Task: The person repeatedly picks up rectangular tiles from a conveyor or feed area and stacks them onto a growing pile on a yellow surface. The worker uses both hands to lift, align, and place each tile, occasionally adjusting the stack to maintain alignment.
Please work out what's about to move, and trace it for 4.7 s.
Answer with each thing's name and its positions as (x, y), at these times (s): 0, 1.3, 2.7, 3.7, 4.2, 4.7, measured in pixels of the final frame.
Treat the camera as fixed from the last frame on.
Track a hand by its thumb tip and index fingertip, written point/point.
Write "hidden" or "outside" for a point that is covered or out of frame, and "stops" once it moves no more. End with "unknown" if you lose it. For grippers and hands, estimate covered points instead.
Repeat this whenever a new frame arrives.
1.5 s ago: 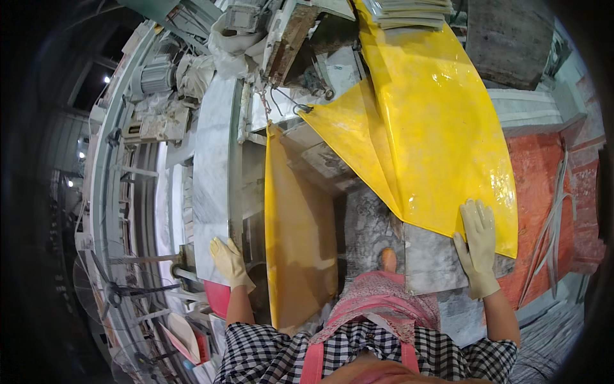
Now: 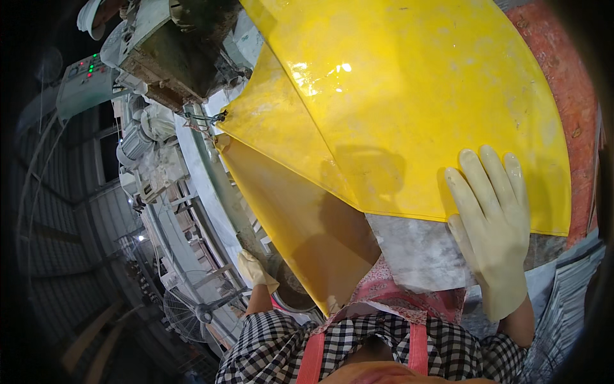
white marble tile: (233, 252) (233, 252) (233, 252) (233, 252) (233, 252) (263, 276)
left hand: (244, 252)/(244, 252) (253, 246)/(248, 248) (249, 241)/(257, 239) (250, 246)/(256, 244) (261, 236)/(251, 236) (265, 270)/(261, 271)
right hand: (465, 210)/(461, 177) (461, 194)/(453, 156) (440, 171)/(435, 138) (437, 172)/(431, 140) (442, 175)/(436, 140) (485, 138)/(482, 105)

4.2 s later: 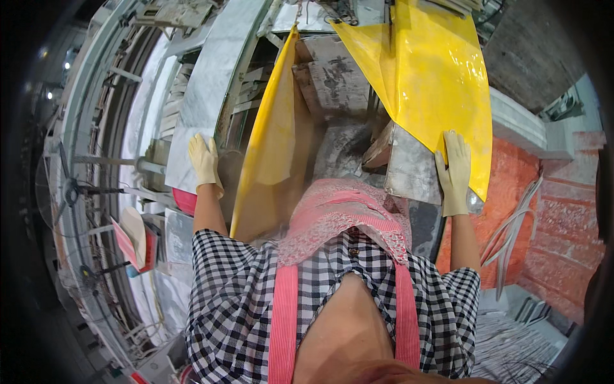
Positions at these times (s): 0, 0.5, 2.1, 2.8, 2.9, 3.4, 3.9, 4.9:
white marble tile: (189, 165) (206, 171) (319, 89) (403, 109) (406, 111) (423, 118) (408, 109) hidden
gray veined marble tile: (201, 113) (201, 113) (201, 113) (201, 113) (201, 113) (200, 145) (182, 122) (409, 101)
left hand: (210, 138)/(197, 134) (185, 180)/(171, 182) (256, 98)/(259, 94) (369, 96)/(355, 109) (308, 72)/(302, 81) (183, 141)/(176, 149) (153, 123)/(151, 140) (366, 75)/(349, 90)
right hand: (440, 152)/(448, 134) (457, 154)/(464, 140) (438, 123)/(434, 112) (427, 126)/(438, 108) (432, 128)/(441, 109) (445, 135)/(456, 117) (432, 123)/(444, 109) (423, 122)/(439, 107)

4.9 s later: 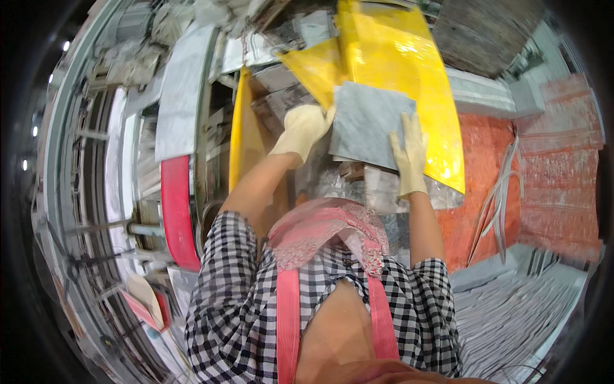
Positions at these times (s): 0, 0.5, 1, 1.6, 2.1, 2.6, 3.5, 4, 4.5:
gray veined marble tile: (372, 125) (399, 132) (404, 135) (400, 129) (392, 127) hidden hidden hidden hidden
pale gray marble tile: (178, 132) (183, 141) (186, 144) (175, 131) (283, 89) (410, 135) (406, 139) (432, 149) (438, 146)
pale gray marble tile: (182, 86) (182, 86) (182, 86) (182, 86) (182, 86) (182, 86) (187, 103) (191, 104) (220, 88)
left hand: (329, 102)/(316, 118) (167, 155)/(162, 157) (172, 150)/(163, 160) (157, 128)/(156, 132) (233, 95)/(234, 97) (364, 123)/(356, 135) (199, 112)/(207, 112) (197, 113)/(210, 119) (206, 98)/(221, 110)
right hand: (393, 134)/(406, 115) (420, 144)/(430, 126) (424, 147)/(437, 128) (420, 140)/(432, 123) (416, 134)/(422, 119) (411, 132)/(425, 116) (434, 143)/(446, 128) (450, 154)/(461, 139) (444, 145)/(458, 131)

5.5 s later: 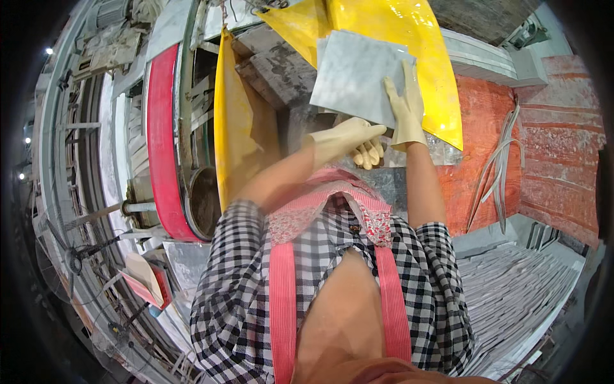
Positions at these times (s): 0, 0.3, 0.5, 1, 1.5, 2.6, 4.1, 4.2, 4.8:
pale gray marble tile: (360, 77) (356, 78) (359, 79) (375, 85) (383, 90) (391, 127) hidden hidden hidden
white marble tile with dark veins: (168, 34) (168, 34) (168, 34) (168, 34) (165, 40) (325, 89) (385, 121) (384, 121) (371, 122)
left hand: (379, 125)/(377, 150) (300, 80)/(301, 82) (358, 101)/(331, 89) (183, 41)/(189, 38) (175, 44)/(185, 44) (306, 110)/(316, 112) (364, 124)/(352, 116) (362, 125)/(357, 117) (344, 137)/(350, 124)
right hand: (385, 81)/(405, 65) (399, 85)/(416, 67) (413, 89)/(430, 72) (422, 96)/(438, 81) (426, 104)/(442, 89) (419, 104)/(431, 88) (417, 136)/(438, 114) (418, 139)/(441, 118) (414, 129)/(436, 114)

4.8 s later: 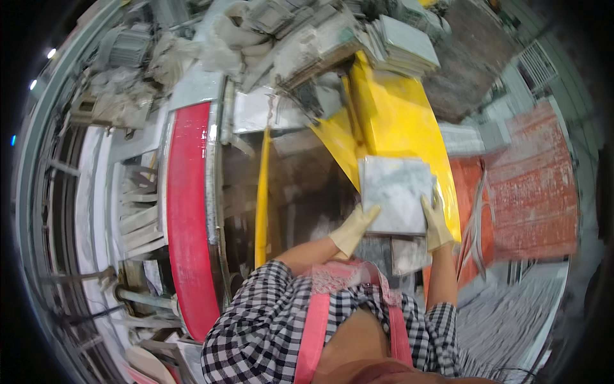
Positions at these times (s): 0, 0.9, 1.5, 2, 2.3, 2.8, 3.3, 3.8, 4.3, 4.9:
white marble tile with dark veins: (397, 196) (448, 159) (435, 37) (434, 47) (431, 46) (426, 48) (417, 48) (401, 41) (414, 47) (414, 45)
left hand: (382, 208)/(379, 201) (433, 163)/(425, 156) (425, 26)/(417, 40) (418, 38)/(408, 49) (411, 37)/(392, 43) (410, 36)/(399, 44) (404, 33)/(393, 40) (388, 29)/(378, 37) (408, 30)/(408, 37) (388, 29)/(385, 35)
right hand: (422, 197)/(432, 185) (464, 175)/(459, 166) (457, 48)/(448, 53) (464, 46)/(469, 48) (459, 59)/(462, 59) (454, 55)/(450, 54) (451, 47)/(449, 45) (445, 44)/(443, 42) (445, 40)/(445, 38) (448, 43)/(450, 42)

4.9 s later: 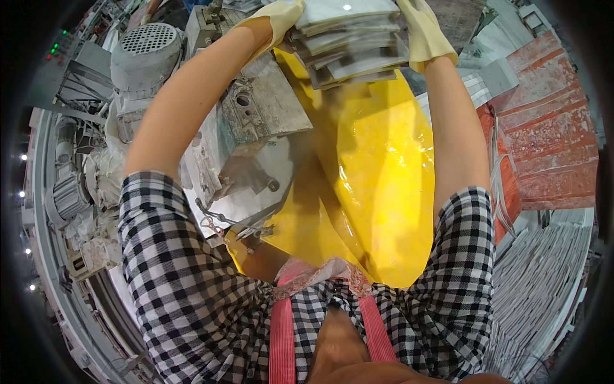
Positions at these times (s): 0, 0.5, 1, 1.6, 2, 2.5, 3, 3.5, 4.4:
white marble tile with dark veins: (345, 10) outside outside hidden hidden hidden hidden hidden hidden
left hand: (298, 4)/(302, 10) (177, 128)/(178, 114) (198, 220)/(183, 218) (207, 231)/(192, 224) (208, 230)/(192, 225) (207, 226)/(190, 224) unknown
right hand: outside (378, 156)/(382, 131) (363, 177)/(366, 156) (380, 176)/(381, 155) (382, 173)/(382, 153) (378, 168)/(379, 149) stops

